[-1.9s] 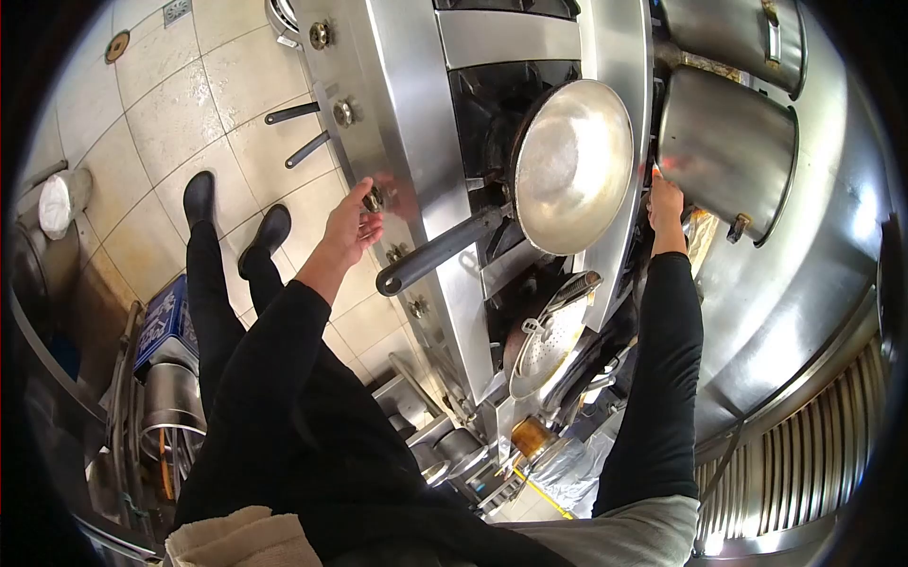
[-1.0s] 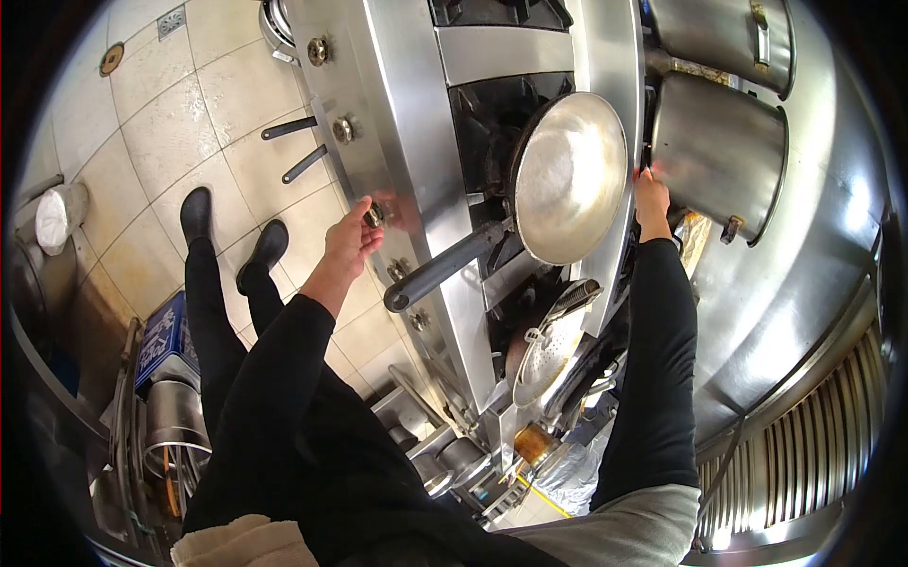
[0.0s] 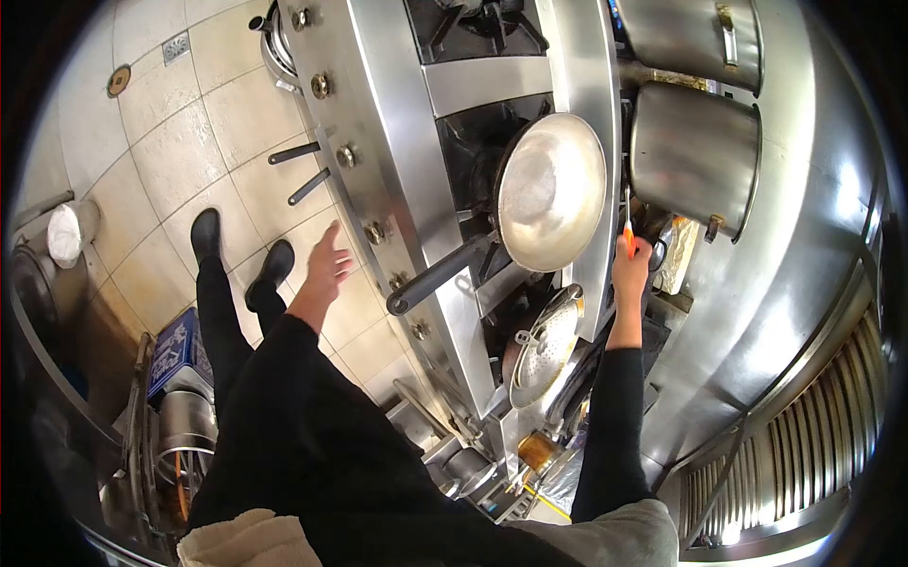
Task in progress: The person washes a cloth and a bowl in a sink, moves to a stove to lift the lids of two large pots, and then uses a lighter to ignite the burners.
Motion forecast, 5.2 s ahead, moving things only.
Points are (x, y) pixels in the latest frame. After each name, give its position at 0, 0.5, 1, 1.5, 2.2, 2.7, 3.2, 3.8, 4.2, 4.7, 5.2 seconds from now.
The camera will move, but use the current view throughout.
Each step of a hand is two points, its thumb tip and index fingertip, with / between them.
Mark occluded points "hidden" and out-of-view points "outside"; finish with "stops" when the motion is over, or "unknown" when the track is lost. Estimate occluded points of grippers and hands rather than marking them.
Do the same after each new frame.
orange utility lighter: (629, 235) (488, 374) (593, 419) outside hidden hidden hidden hidden hidden hidden hidden
left hand: (334, 223)/(334, 241) (427, 420)/(426, 365) (444, 484)/(415, 402) outside/(239, 540) unknown
right hand: (625, 239)/(637, 244) (493, 418)/(537, 357) (574, 471)/(581, 419) (456, 554)/(543, 547) (96, 427)/(64, 404) (203, 136)/(195, 116) unknown

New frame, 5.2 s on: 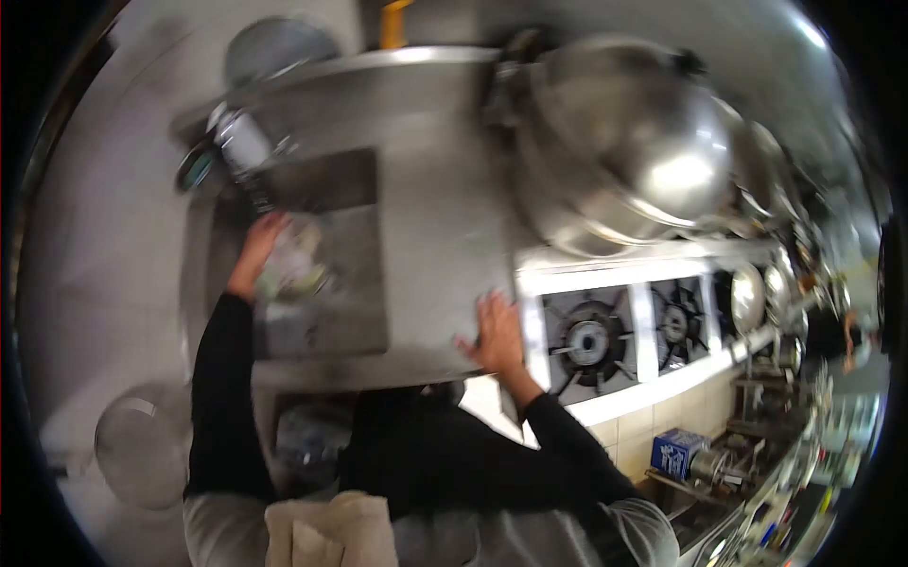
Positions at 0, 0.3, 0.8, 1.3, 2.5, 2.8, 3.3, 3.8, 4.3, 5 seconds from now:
white cloth: (288, 255) (288, 255) (250, 237) (264, 178) (223, 188) (274, 182) (248, 202) stops
light green cloth: (270, 283) (270, 283) (270, 283) (270, 283) (270, 283) (270, 283) (245, 214) (276, 175) (319, 199) (261, 208)
left hand: (284, 219)/(280, 216) (262, 172)/(268, 175) (247, 208)/(249, 204) (267, 188)/(268, 179) (242, 170)/(246, 173) (267, 238)/(267, 231) (202, 193)/(206, 192) (239, 179)/(251, 174) (297, 241)/(300, 245) (231, 184)/(228, 172)
right hand: (461, 336)/(485, 298) (329, 277)/(335, 265) (237, 204)/(225, 184) (250, 157)/(259, 161) (242, 187)/(233, 162) (304, 194)/(303, 162) (244, 233)/(248, 220) (236, 179)/(253, 170) (278, 168)/(294, 168) (236, 196)/(240, 192)

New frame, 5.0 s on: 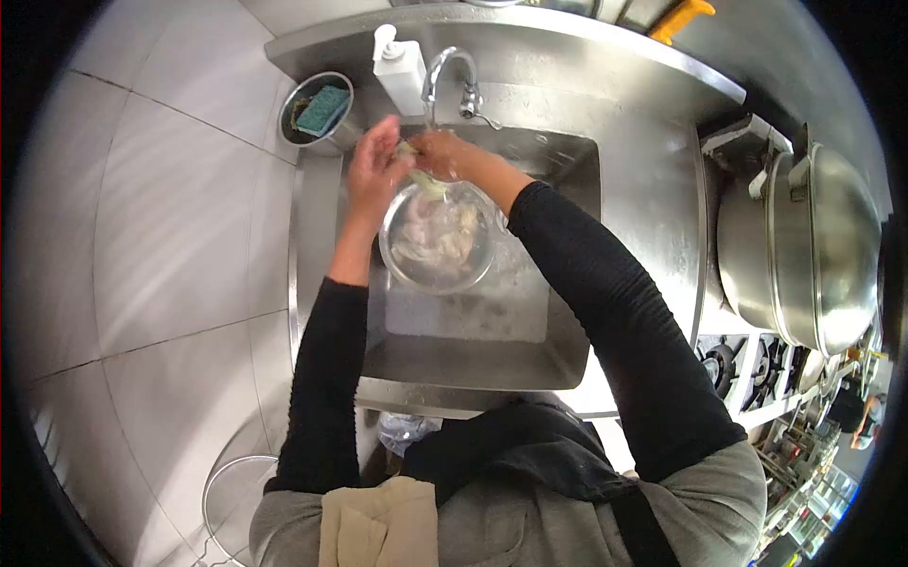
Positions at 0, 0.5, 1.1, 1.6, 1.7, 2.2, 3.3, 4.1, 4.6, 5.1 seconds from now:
light green cloth: (420, 173) (406, 155) (444, 169) (420, 193) (409, 204) (452, 184) (414, 203) (418, 167) (432, 161) (433, 155)
left hand: (418, 157)/(408, 134) (392, 158)/(396, 143) (399, 138)/(425, 136) (396, 185)/(399, 180) (407, 180)/(416, 174) (457, 133)/(453, 140) (401, 178)/(402, 175) (407, 163)/(419, 144) (415, 123)/(436, 120) (420, 131)/(424, 132)
right hand: (410, 167)/(413, 159) (402, 130)/(404, 126) (449, 127)/(453, 124) (385, 144)/(400, 137) (382, 157)/(397, 153) (532, 117)/(500, 118) (417, 167)/(410, 137) (400, 146)/(404, 139) (455, 153)/(450, 122) (425, 161)/(416, 130)

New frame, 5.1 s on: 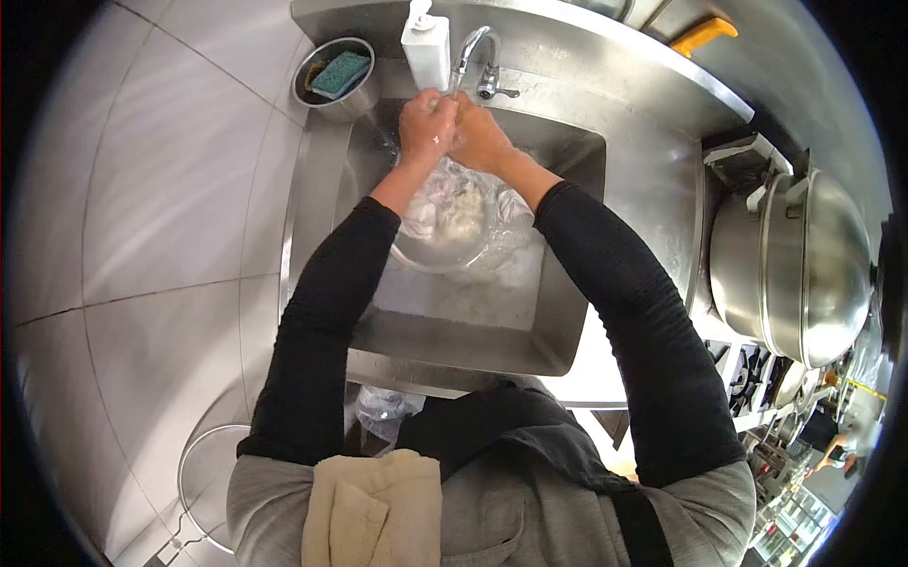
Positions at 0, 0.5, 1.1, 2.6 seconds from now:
light green cloth: (451, 128) (446, 124) (522, 215) (697, 519)
left hand: (442, 103)/(444, 106) (445, 98)/(466, 102) (543, 201)/(531, 200) (699, 513)/(697, 509)
right hand: (443, 133)/(438, 102) (462, 146)/(431, 111) (504, 215)/(504, 210) (708, 526)/(706, 518)

